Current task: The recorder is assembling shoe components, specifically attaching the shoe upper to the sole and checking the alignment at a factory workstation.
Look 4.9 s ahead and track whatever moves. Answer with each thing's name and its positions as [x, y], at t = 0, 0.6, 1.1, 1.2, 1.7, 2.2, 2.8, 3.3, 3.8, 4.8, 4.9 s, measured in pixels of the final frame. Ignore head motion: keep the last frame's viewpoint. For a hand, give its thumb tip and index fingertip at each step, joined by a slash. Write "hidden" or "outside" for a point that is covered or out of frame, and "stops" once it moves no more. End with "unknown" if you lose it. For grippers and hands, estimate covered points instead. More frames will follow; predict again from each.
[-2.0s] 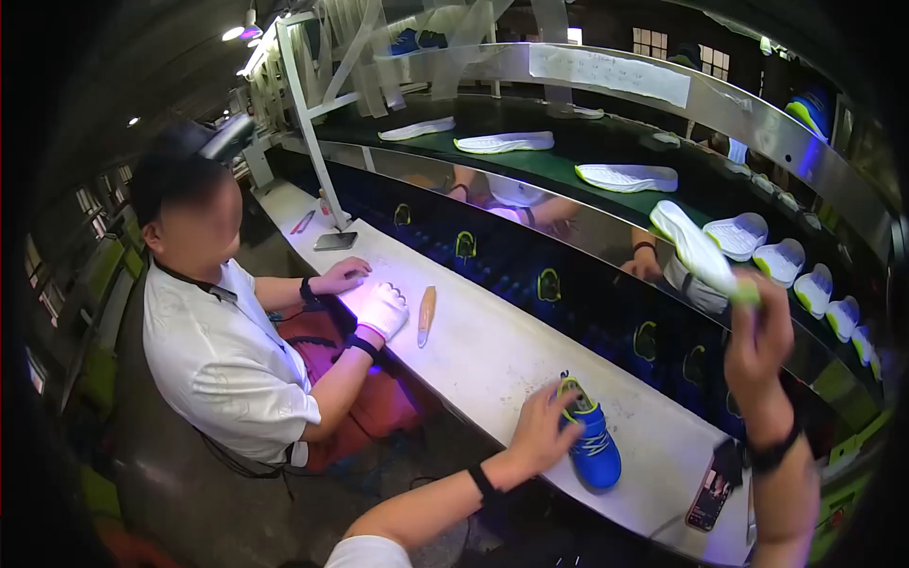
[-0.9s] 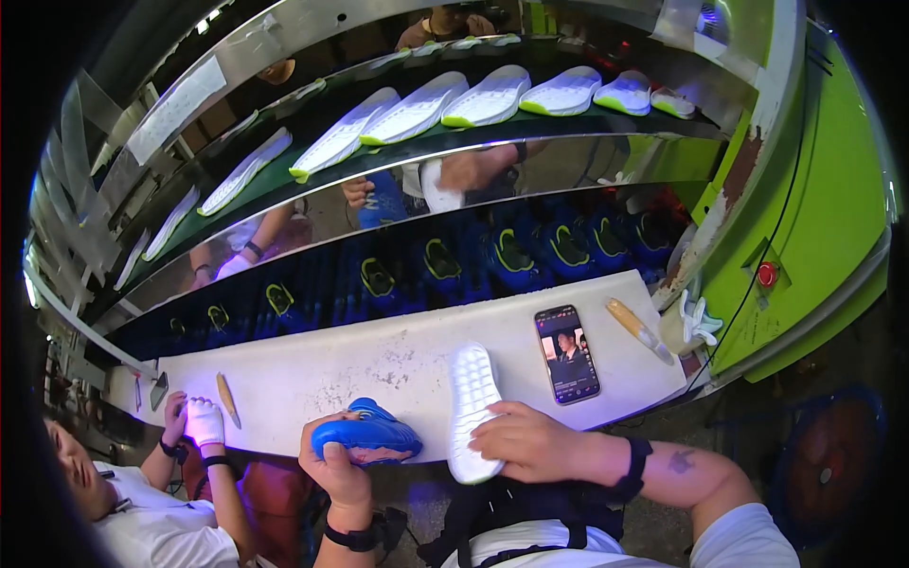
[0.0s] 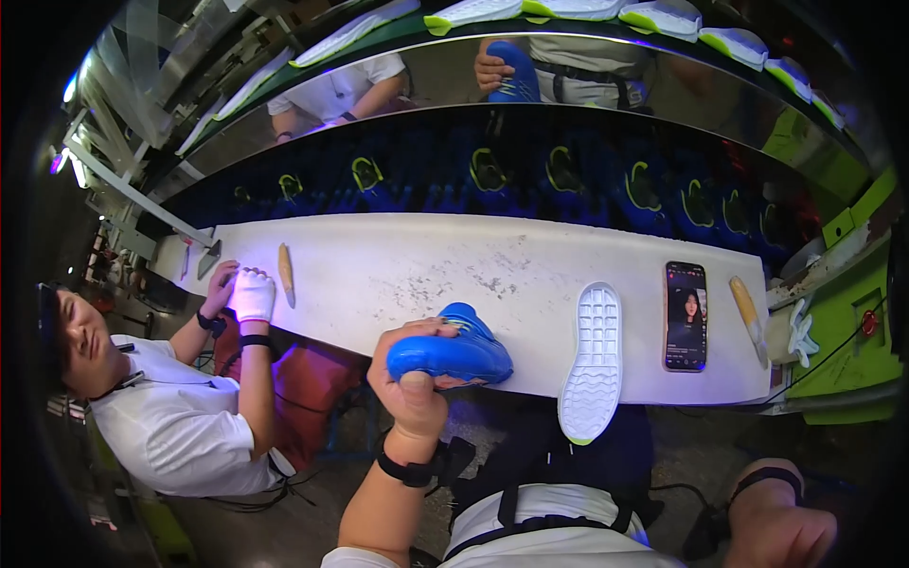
blue shoe upper: [450, 351] [436, 367] [456, 366] [467, 366] [446, 364] [585, 362] [551, 391] [547, 421] [570, 402] [522, 406] [521, 406]
white and green sole: [592, 364] [592, 364] [592, 364] [593, 368] [619, 378] [588, 431] [570, 451] [565, 494] [594, 458] [536, 436] [533, 437]
left hand: [413, 386]/[430, 332] [380, 407]/[400, 356] [397, 408]/[411, 352] [413, 412]/[419, 350] [452, 388]/[450, 345] [593, 369]/[578, 334] [558, 468]/[522, 445] [545, 502]/[513, 485] [582, 480]/[550, 470] [552, 438]/[522, 389] [536, 447]/[513, 407]

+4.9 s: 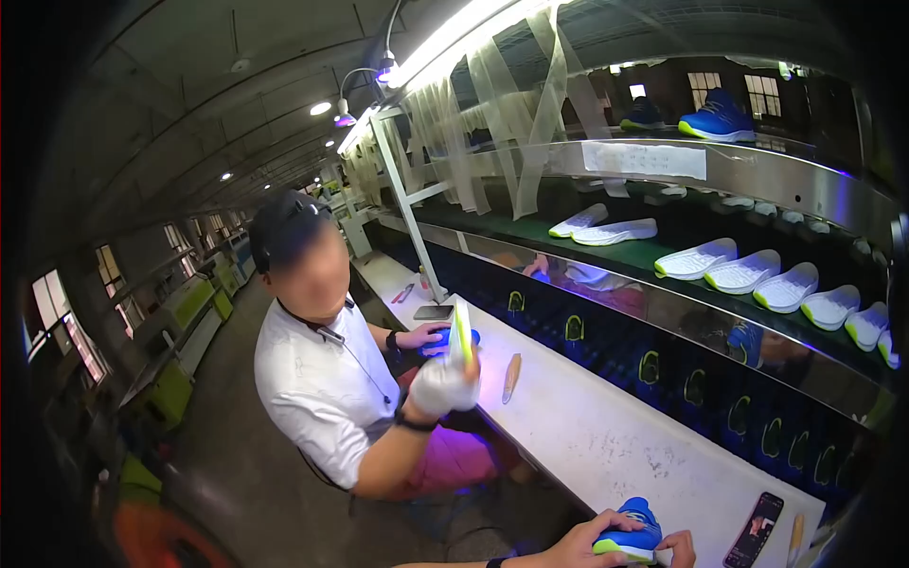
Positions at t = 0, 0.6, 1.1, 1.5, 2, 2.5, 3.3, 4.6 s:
blue shoe upper: [632, 530] [636, 537] [628, 524] [628, 518] [613, 502] [678, 468] [657, 476] [656, 506]
white and green sole: [626, 551] outside [614, 550] [614, 545] [606, 528] [692, 487] [682, 475] [641, 531]
left hand: [628, 555]/[630, 526] outside/[621, 551] [603, 565]/[619, 522] [596, 557]/[613, 519] [581, 516]/[586, 487] [662, 506]/[679, 458] [644, 506]/[649, 464] [619, 514]/[639, 469]
right hand: [628, 558]/[655, 541] outside [609, 562]/[638, 549] [608, 555]/[636, 540] [612, 532]/[638, 516] [683, 477]/[704, 425] [681, 483]/[699, 437] [653, 557]/[686, 509]

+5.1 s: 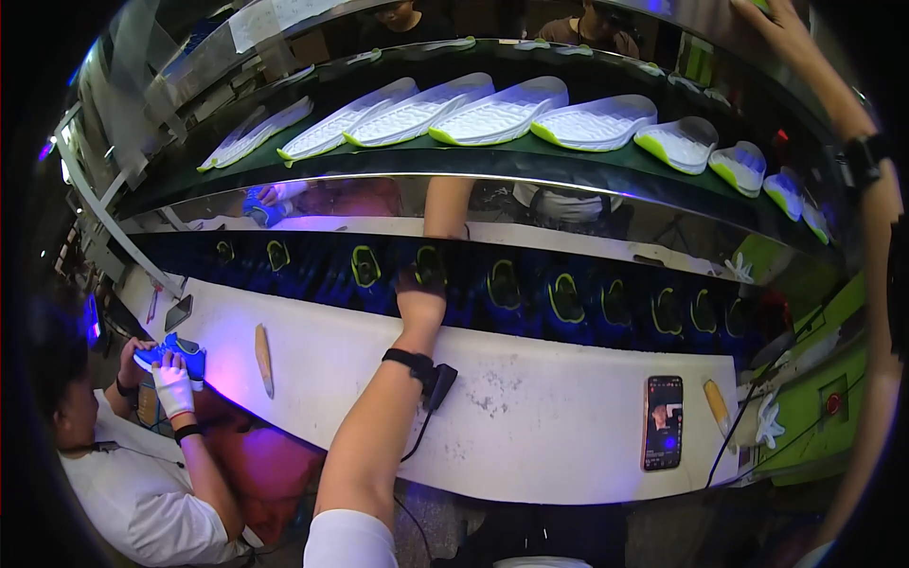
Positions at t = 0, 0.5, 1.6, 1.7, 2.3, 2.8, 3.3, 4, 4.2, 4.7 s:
blue shoe upper: [429, 271] [411, 294] [522, 490] [546, 495] [563, 523] [557, 531] [576, 517] [602, 493] [588, 508] [522, 533]
white and green sole: [500, 112] [488, 111] [579, 526] [567, 538] [580, 567] outside outside [616, 531] [598, 546] outside
left hand: [430, 276]/[411, 273] [419, 291]/[417, 277] [545, 505]/[537, 470] [563, 507]/[553, 472] outside/[532, 567] outside outside [597, 537]/[568, 530] [576, 552]/[561, 527] outside/[490, 565]
right hand: outside [442, 149]/[459, 142] [595, 520]/[597, 512] [580, 529]/[586, 520] outside/[594, 555] outside [611, 557]/[591, 533] [652, 520]/[623, 515] [723, 494]/[602, 507] outside/[559, 557]

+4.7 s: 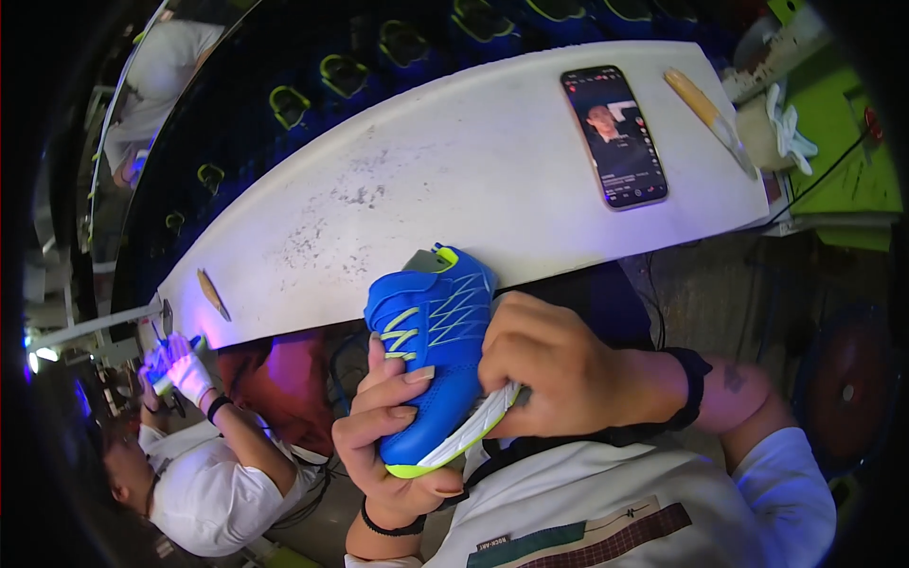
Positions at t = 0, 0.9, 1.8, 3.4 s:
blue shoe upper: [432, 355] [410, 321] [362, 213] [392, 300]
white and green sole: [462, 437] [422, 399] [429, 194] [419, 352]
left hand: [471, 495]/[394, 416] [420, 410]/[381, 375] [425, 269]/[356, 178] [407, 388]/[338, 296]
right hand: [485, 427]/[505, 385] [456, 378]/[462, 339] [340, 211]/[320, 103] [460, 319]/[407, 224]

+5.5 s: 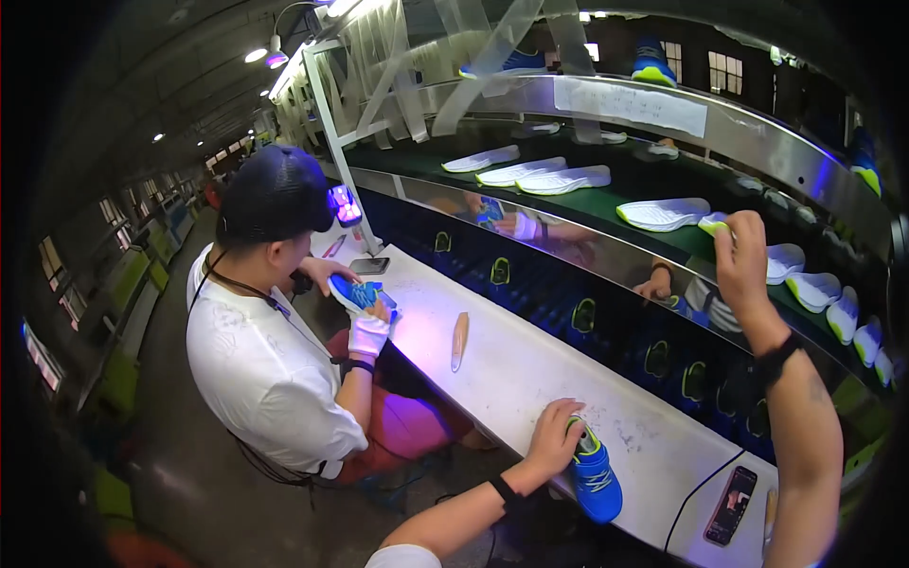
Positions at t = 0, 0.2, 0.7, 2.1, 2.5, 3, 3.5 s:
blue shoe upper: [594, 476] [578, 458] [683, 495] [727, 514] [714, 520] [746, 509] [705, 537]
white and green sole: [724, 227] [732, 370] [684, 545] outside outside [687, 546] hidden
left hand: [583, 427]/[582, 413] [594, 517]/[608, 485] [696, 499]/[690, 476] outside outside/[710, 507] outside/[692, 513] [619, 565]/[609, 514]
right hand: [725, 235]/[727, 233] [786, 431]/[783, 410] [727, 532]/[711, 531] outside/[677, 554] [729, 547]/[701, 541] [746, 535]/[696, 511] [600, 563]/[629, 558]

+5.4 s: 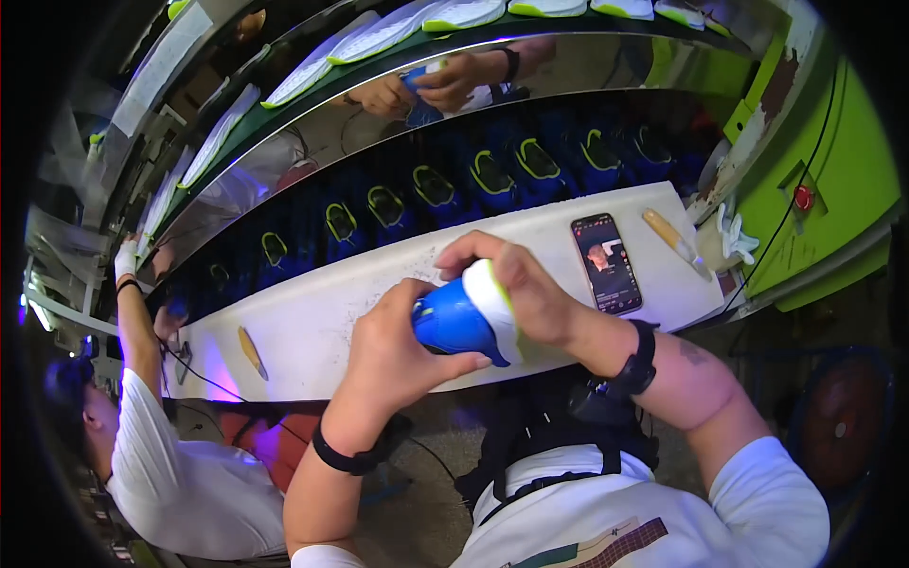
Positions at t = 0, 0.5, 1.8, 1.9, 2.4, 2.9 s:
blue shoe upper: [454, 319] [384, 357] [438, 366] [437, 377] [481, 317] [484, 328]
white and green sole: [494, 308] [424, 335] [450, 403] [449, 410] [492, 350] [488, 354]
wooden-handled knife: [676, 243] [676, 243] [676, 243] [676, 243] [617, 254] [536, 269]
left hand: [480, 357]/[436, 285] [407, 377]/[382, 335] [421, 414]/[398, 360] [443, 428]/[403, 376] [473, 374]/[466, 301] [510, 374]/[477, 286]
right hand: [504, 258]/[449, 259] [398, 352]/[370, 313] [489, 390]/[457, 326] [484, 393]/[453, 326] [614, 257]/[613, 220] [526, 259]/[528, 236]

